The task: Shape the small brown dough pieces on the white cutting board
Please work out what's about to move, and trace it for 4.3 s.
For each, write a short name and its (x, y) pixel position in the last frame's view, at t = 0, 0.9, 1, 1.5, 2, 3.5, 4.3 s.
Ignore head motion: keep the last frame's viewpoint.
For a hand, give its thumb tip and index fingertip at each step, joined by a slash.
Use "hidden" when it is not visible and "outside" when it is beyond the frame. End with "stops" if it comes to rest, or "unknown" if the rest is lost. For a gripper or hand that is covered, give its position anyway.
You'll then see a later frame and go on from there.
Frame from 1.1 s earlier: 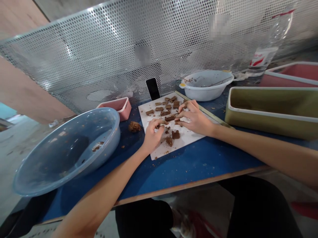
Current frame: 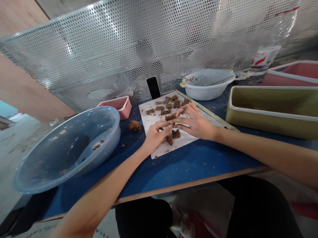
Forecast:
left hand: (174, 125)/(174, 128) (174, 124)/(176, 127) (174, 124)/(176, 126) (174, 124)/(174, 126) (174, 125)/(174, 128) (167, 122)/(169, 119) (165, 126)/(169, 121)
right hand: (175, 125)/(170, 122) (174, 126)/(171, 121) (174, 126)/(171, 121) (172, 128)/(170, 122) (172, 127)/(169, 124) (181, 130)/(178, 130) (180, 133)/(177, 134)

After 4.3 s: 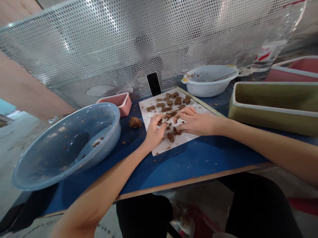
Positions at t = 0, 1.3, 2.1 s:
left hand: (165, 123)/(170, 118) (165, 123)/(170, 118) (169, 134)/(176, 136)
right hand: (181, 129)/(178, 131) (180, 130)/(180, 132) (191, 126)/(185, 130)

